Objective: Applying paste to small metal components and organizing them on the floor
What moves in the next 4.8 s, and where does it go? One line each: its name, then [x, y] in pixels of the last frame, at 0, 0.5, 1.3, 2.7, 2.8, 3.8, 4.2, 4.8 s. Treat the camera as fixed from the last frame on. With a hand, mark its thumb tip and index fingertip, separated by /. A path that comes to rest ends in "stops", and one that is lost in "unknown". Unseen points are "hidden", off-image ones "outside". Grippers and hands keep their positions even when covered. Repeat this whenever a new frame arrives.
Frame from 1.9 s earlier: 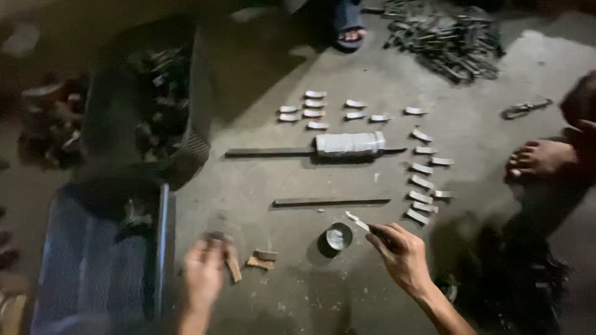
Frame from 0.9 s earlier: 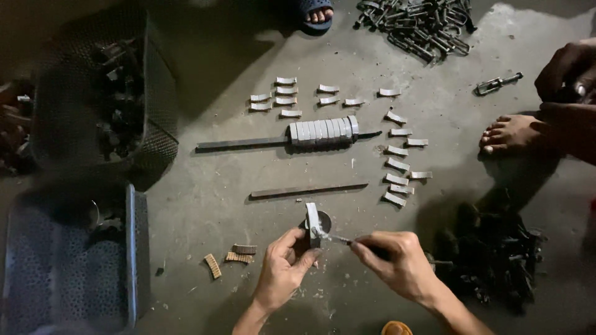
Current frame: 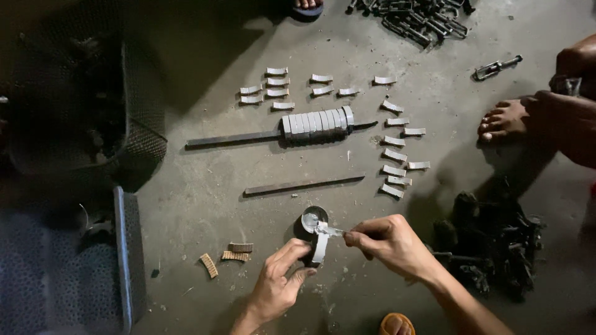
small metal spatula: [337, 233] [365, 205] [336, 216] [333, 235] [330, 241] [336, 240] [341, 236] [345, 226]
curved metal clutch shoe: [320, 246] [301, 209] [227, 172] [279, 130] stops
curved metal clutch shoe: hidden hidden hidden [310, 228] [314, 230] [319, 237] [324, 253] [265, 167]
left hand: [311, 273]/[315, 254] [301, 232]/[304, 218] [236, 174]/[237, 168] [317, 256]/[317, 244] [322, 260]/[320, 244] [320, 266]/[317, 252] [312, 278]/[319, 260] [268, 190]/[273, 186]
right hand: [349, 240]/[345, 241] [374, 220]/[366, 218] [348, 225]/[343, 230] [345, 244]/[343, 253] [343, 249]/[342, 256] [348, 249]/[348, 252] [354, 245]/[352, 250] [355, 239]/[348, 239]

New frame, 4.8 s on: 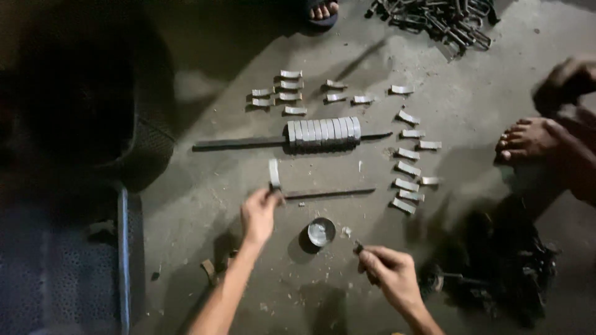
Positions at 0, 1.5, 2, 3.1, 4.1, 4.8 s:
small metal spatula: [355, 242] [343, 234] [338, 256] [343, 266] [338, 276] [338, 270]
curved metal clutch shoe: [275, 175] [282, 136] stops
curved metal clutch shoe: hidden [81, 242] [306, 247] [323, 258] stops
left hand: [276, 198]/[281, 193] [94, 257]/[92, 251] [313, 282]/[315, 261] [326, 293]/[327, 277] [321, 292]/[321, 283] [317, 291]/[321, 277]
right hand: [365, 256]/[358, 255] [350, 247]/[354, 235] [351, 268]/[347, 274] [354, 276]/[354, 277] [352, 287]/[347, 291] [349, 278]/[351, 285]

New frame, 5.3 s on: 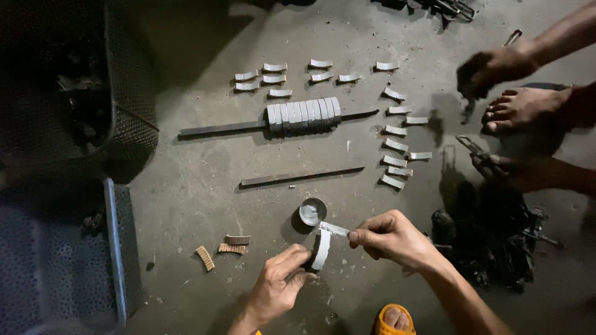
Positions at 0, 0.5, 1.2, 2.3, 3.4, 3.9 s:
small metal spatula: [339, 231] [350, 202] [383, 97] [380, 96] [329, 220] [320, 240]
curved metal clutch shoe: [277, 116] [277, 116] [277, 116] [301, 113] stops
curved metal clutch shoe: [271, 117] [271, 117] [271, 117] [294, 114] stops
curved metal clutch shoe: [321, 249] [301, 215] [252, 119] hidden hidden hidden
row of coated metal clutch shoes: [304, 114] [304, 114] [304, 114] [329, 111] stops
small round paste cup: [312, 211] [312, 211] [312, 211] [312, 211] [315, 227] [311, 226]
left hand: [311, 276]/[316, 263] [301, 244]/[304, 238] [256, 124]/[251, 115] [292, 128]/[281, 114] [315, 243]/[303, 207] [317, 249]/[292, 208]
right hand: [351, 237]/[354, 250] [357, 222]/[357, 206] [387, 111]/[386, 107] [381, 109]/[379, 110] [337, 225]/[341, 228] [329, 243]/[330, 249]

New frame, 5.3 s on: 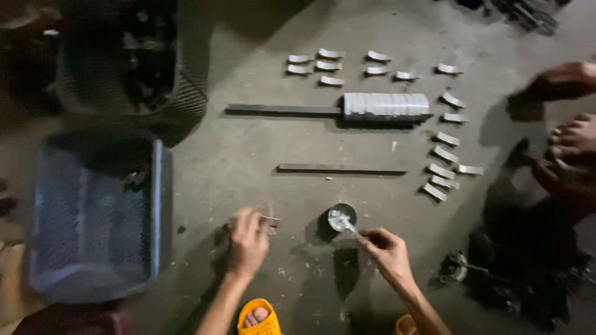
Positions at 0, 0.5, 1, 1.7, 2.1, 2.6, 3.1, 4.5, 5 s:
small metal spatula: [354, 232] [363, 227] [377, 217] [372, 234] [400, 204] [346, 213] [376, 204] [381, 220] [378, 223]
tan ribbed friction pad: hidden [231, 226] [333, 208] [346, 212] [351, 218] [338, 246] [338, 215] [298, 215] [297, 216]
left hand: [268, 224]/[262, 213] [220, 239]/[220, 222] [333, 233]/[324, 220] [348, 239]/[340, 234] [349, 240]/[341, 231] [338, 237]/[346, 216] [336, 239]/[327, 228] [299, 236]/[289, 223] unknown
right hand: [363, 241]/[360, 235] [370, 240]/[375, 227] [390, 232]/[376, 234] [379, 247]/[373, 245] [407, 227]/[401, 224] [357, 235]/[351, 223] [384, 223]/[373, 223] [387, 238]/[389, 232] [385, 238]/[386, 234]

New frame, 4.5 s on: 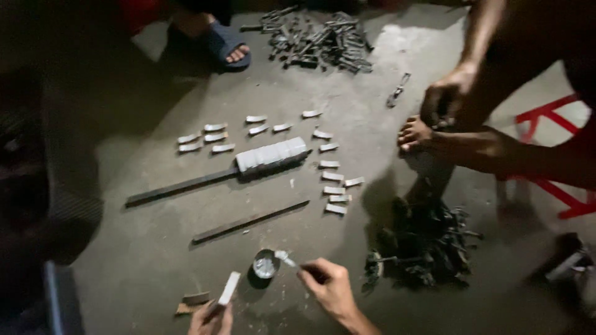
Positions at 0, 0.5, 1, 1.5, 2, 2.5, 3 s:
small metal spatula: [291, 263] [290, 267] [288, 271] [289, 270] [289, 274] stops
right hand: [301, 277]/[301, 270] [300, 277]/[300, 274] [299, 282]/[300, 278] [299, 282]/[300, 278] [298, 285]/[299, 283] stops

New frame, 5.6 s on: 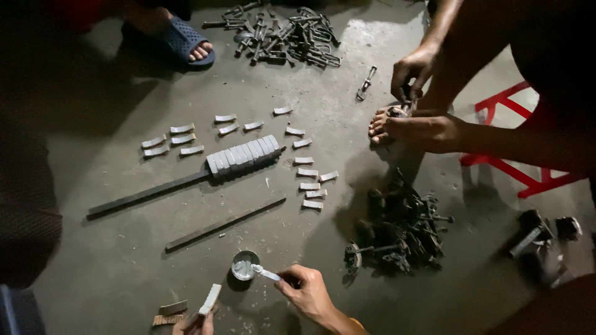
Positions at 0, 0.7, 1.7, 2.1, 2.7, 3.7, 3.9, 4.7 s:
left hand: [209, 319]/[204, 310] [213, 314]/[203, 313] [213, 314]/[211, 306] [214, 315]/[212, 311] [222, 315]/[215, 312] [205, 324]/[194, 321] [207, 326]/[195, 320] [203, 323]/[191, 318]

